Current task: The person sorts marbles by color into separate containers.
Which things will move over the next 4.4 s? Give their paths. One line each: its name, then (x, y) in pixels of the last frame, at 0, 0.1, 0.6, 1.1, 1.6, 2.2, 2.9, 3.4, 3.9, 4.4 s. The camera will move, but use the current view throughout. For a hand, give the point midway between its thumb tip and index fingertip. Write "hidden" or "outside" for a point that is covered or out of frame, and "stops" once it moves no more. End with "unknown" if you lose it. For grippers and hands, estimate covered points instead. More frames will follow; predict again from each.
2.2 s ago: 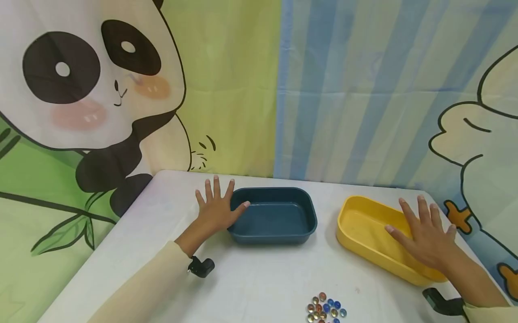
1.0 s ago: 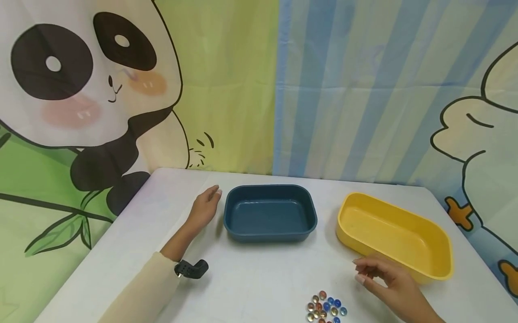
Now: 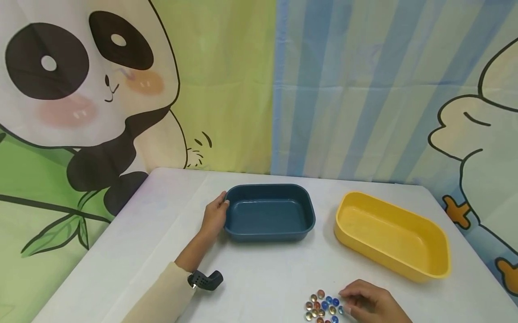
dark teal plastic tray: (270, 212) (270, 212) (271, 216) (273, 219) (273, 220) (274, 220) (274, 221) stops
light blue glass marble: (342, 310) (342, 310) (342, 310) (342, 308) (339, 305) (342, 297) (341, 275) (336, 257) (323, 237) (315, 219)
right hand: (339, 303) (338, 303) (338, 308) (336, 310) (338, 310) (340, 303) (340, 277) (336, 257) (325, 237) (317, 219)

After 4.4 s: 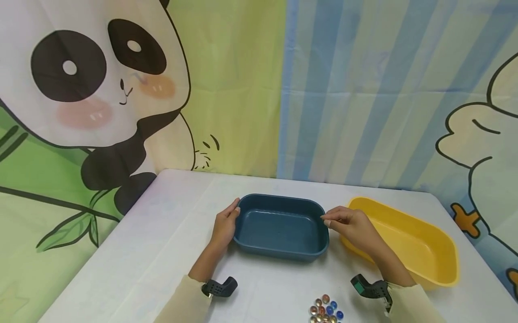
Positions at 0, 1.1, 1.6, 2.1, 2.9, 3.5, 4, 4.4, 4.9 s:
light blue glass marble: (324, 221) (306, 200) hidden hidden (250, 225) stops
right hand: (323, 222) (305, 200) (304, 199) (305, 198) (306, 198) (311, 202) (313, 211) (316, 227) (322, 247)

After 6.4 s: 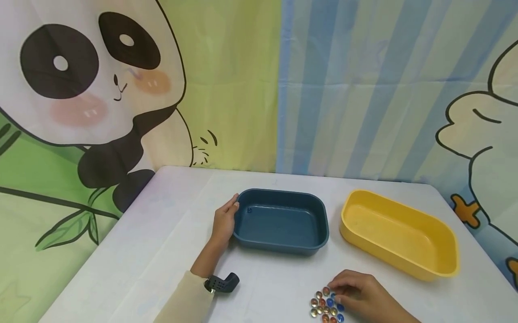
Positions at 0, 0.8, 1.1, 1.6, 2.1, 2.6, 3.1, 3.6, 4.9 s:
light blue glass marble: (333, 296) (333, 289) (336, 279) (335, 255) (331, 232) (326, 214) (311, 202) (305, 203) (264, 218)
right hand: (329, 296) (329, 292) (333, 283) (334, 256) (330, 232) (325, 215) (311, 202) (305, 205) (300, 200)

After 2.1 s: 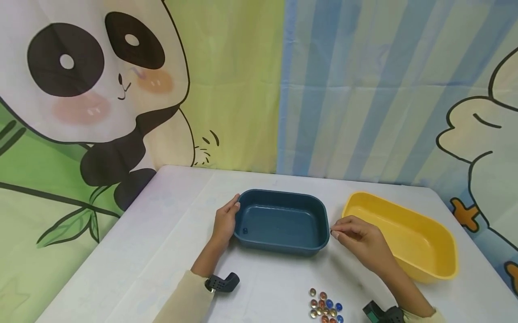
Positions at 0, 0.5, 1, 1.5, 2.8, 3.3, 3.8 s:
light blue glass marble: (332, 232) (328, 215) (313, 202) (306, 204) (266, 218) stops
right hand: (331, 233) (327, 216) (312, 203) (306, 206) (301, 201) (305, 199) (316, 214)

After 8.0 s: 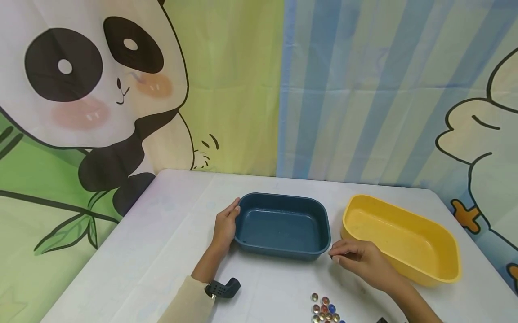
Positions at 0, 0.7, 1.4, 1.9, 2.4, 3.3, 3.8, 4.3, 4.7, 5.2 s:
dark blue glass marble: (332, 257) (324, 233) (315, 212) (312, 202) (309, 201) (295, 249) stops
right hand: (331, 258) (324, 234) (316, 212) (312, 202) (310, 200) (308, 201) (307, 205) (309, 210) (310, 225) (321, 260)

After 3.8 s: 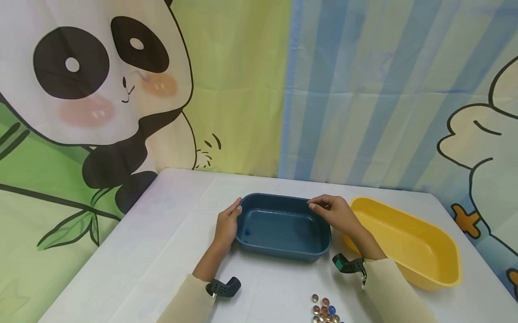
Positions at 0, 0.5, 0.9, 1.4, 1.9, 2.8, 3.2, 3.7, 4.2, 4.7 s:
blue glass marble: (332, 310) (332, 310) (332, 310) (332, 310) (332, 310) (332, 310) (330, 303) (334, 293) (333, 271) (328, 261)
right hand: (309, 206) (311, 212) (312, 226) (322, 261) (326, 289) (326, 306) (327, 306) (330, 294) (332, 274) (327, 263)

